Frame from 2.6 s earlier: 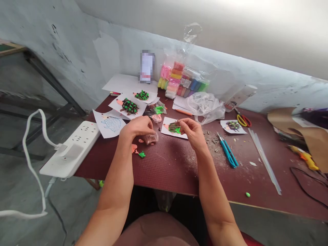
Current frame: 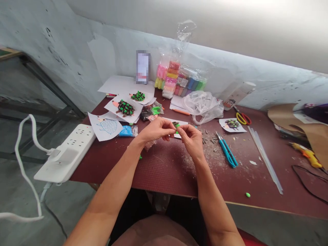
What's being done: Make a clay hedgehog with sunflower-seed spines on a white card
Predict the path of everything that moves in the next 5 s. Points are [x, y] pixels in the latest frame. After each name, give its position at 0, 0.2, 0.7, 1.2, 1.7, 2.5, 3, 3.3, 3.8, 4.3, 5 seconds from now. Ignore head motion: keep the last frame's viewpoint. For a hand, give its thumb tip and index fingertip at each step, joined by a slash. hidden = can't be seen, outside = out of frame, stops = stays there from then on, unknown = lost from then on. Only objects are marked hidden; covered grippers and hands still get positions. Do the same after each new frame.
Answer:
left hand: [179, 133]/[175, 135] [179, 136]/[177, 135] [184, 133]/[179, 135] [182, 134]/[181, 133] [183, 134]/[178, 134] [180, 134]/[176, 137] [177, 129]/[177, 127] [173, 126]/[173, 126] [182, 131]/[180, 132] [184, 128]/[176, 133] [185, 131]/[177, 136]

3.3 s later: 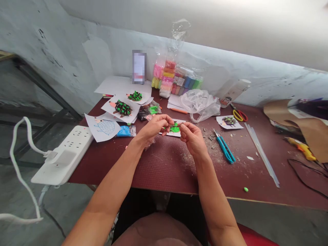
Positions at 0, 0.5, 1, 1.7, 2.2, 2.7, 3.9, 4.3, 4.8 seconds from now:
small brown clay piece: [179, 125] [177, 125] [175, 125] [177, 126] [177, 125] [176, 126] [177, 129] [174, 134] [173, 133]
left hand: [171, 125]/[171, 124] [180, 129]/[178, 131] [181, 126]/[174, 131] [183, 128]/[175, 134] [180, 128]/[176, 131] [180, 128]/[174, 130] [179, 133]/[175, 135] [164, 131]/[167, 133] [164, 133]/[166, 134]
right hand: [180, 124]/[179, 126] [179, 125]/[178, 126] [176, 126]/[174, 125] [179, 124]/[176, 127] [178, 124]/[177, 126] [176, 124]/[176, 130] [176, 126]/[176, 131] [175, 133]/[174, 138] [174, 132]/[173, 135]

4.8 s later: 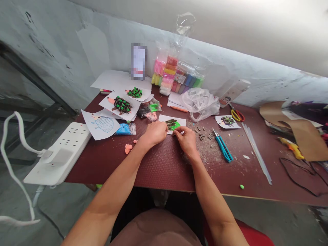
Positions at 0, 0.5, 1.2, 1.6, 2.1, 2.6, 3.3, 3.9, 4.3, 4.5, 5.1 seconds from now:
right hand: [174, 131]/[173, 133] [177, 132]/[174, 132] [177, 134]/[173, 133] [178, 133]/[173, 132] [179, 132]/[174, 131] [177, 135]/[172, 133] [177, 138]/[171, 133] [178, 137]/[172, 134] [174, 136]/[171, 136] [174, 136]/[171, 136] [177, 132]/[178, 134]

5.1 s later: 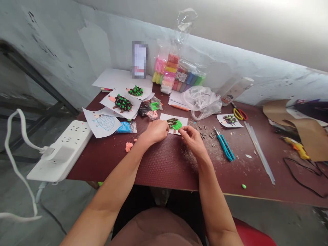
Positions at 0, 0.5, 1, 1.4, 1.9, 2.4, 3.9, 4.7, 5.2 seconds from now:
small brown clay piece: hidden [170, 120] [179, 122] [179, 123] [176, 119] [176, 122] stops
left hand: [165, 130]/[167, 132] [169, 120]/[171, 124] [178, 124]/[179, 123] [184, 121]/[176, 126] [177, 117]/[172, 119] [182, 120]/[174, 123] [184, 121]/[174, 127] [182, 121]/[175, 124] [181, 125]/[177, 125]
right hand: [178, 130]/[179, 132] [178, 130]/[181, 133] [181, 127]/[181, 131] [178, 126]/[179, 126] [177, 120]/[177, 121] [175, 123]/[174, 124] [177, 122]/[179, 124] stops

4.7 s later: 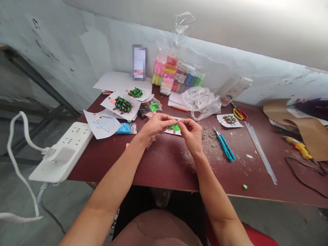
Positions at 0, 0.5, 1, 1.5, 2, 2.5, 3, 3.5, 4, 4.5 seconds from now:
small brown clay piece: [177, 122] [177, 123] [176, 124] [176, 125] [175, 125] [175, 125] [176, 126] [171, 130] [171, 132] [170, 133]
left hand: [181, 122]/[175, 124] [180, 125]/[177, 126] [177, 126]/[176, 126] [176, 127]/[176, 127] [177, 127]/[175, 129] [176, 128]/[174, 129] [169, 126]/[170, 125] [169, 132]/[170, 131] [168, 132]/[167, 134] [170, 132]/[168, 135]
right hand: [177, 121]/[178, 124] [177, 122]/[178, 124] [176, 122]/[176, 125] [175, 122]/[176, 126] [175, 123]/[175, 125] [174, 124]/[175, 127] [175, 125]/[175, 128] [171, 129]/[170, 132] [173, 130]/[171, 133] [171, 133]/[170, 133]

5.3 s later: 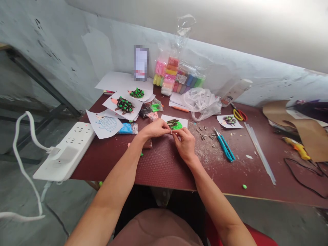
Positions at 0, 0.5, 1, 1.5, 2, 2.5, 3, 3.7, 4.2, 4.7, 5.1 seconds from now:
left hand: [170, 132]/[169, 136] [163, 129]/[166, 131] [163, 129]/[166, 130] [166, 130]/[169, 131] [166, 130]/[171, 131] [162, 130]/[167, 132] stops

